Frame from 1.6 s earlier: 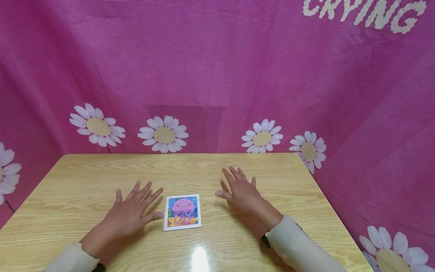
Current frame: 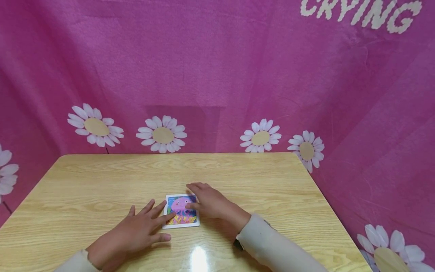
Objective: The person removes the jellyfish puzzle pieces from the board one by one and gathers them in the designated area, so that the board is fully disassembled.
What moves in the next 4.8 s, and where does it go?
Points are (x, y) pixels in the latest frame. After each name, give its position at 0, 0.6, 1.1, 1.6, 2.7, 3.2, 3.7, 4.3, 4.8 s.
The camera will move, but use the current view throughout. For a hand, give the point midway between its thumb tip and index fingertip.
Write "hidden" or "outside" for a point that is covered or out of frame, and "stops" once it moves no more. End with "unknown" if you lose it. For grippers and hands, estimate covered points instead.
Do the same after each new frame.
right hand: (191, 192) (181, 196) (179, 198) (180, 199) (180, 200) (182, 197) (180, 196) stops

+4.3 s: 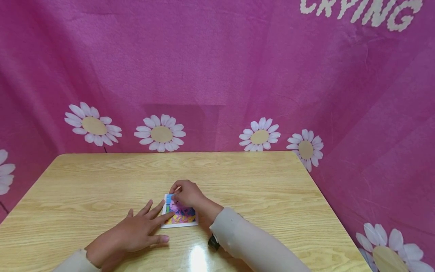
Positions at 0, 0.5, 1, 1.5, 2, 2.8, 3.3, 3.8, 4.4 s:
blue and pink corner puzzle piece: (171, 199) (172, 198) (178, 195) (184, 194) (193, 194) (205, 193) stops
right hand: (177, 194) (178, 193) (183, 190) (189, 188) (199, 188) (209, 187) stops

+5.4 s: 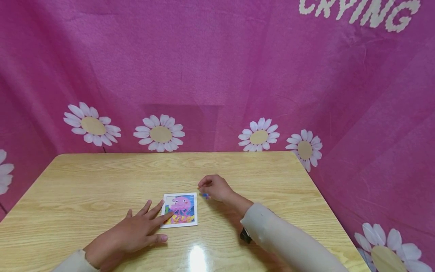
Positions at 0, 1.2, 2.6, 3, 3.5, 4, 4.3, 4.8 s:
right hand: (203, 186) (183, 195) (180, 200) (180, 200) (181, 197) (183, 195) stops

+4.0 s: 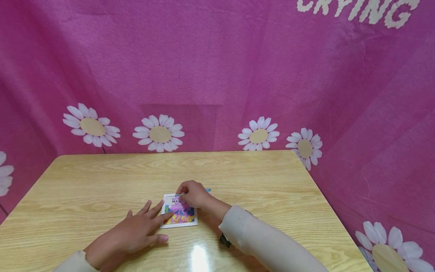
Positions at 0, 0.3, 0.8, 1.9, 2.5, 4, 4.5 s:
pink puzzle piece with jellyfish eyes: (178, 199) (178, 199) (182, 197) (205, 193) (216, 191) (219, 192) (220, 193)
right hand: (183, 195) (183, 195) (185, 192) (209, 186) (220, 186) stops

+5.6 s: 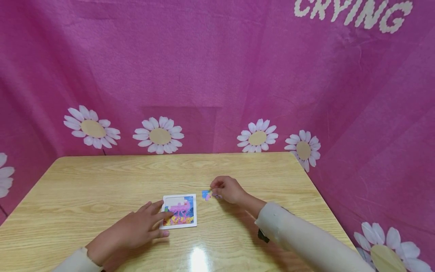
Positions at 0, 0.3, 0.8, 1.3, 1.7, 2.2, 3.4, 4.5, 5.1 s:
darker blue corner puzzle piece: (189, 200) (189, 200) (189, 200) (189, 200) (189, 200) (190, 200) (188, 199) (191, 197) (200, 196)
left hand: (177, 220) (181, 220) (187, 220) (187, 221) unknown
right hand: (215, 187) (208, 189) (197, 193) (190, 201) (190, 203) (190, 203) (189, 198) (193, 193) (202, 192)

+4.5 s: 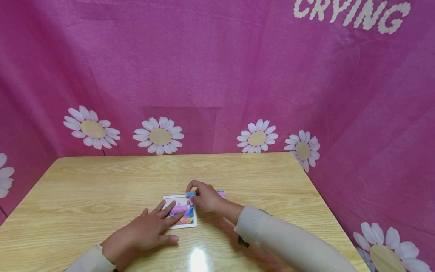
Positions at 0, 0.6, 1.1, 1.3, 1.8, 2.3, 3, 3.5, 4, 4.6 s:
darker blue corner puzzle piece: (191, 197) (200, 196) (207, 195) (211, 195) (219, 193) (229, 192) stops
right hand: (193, 193) (202, 192) (210, 190) (213, 190) (221, 189) (230, 188) (233, 188) stops

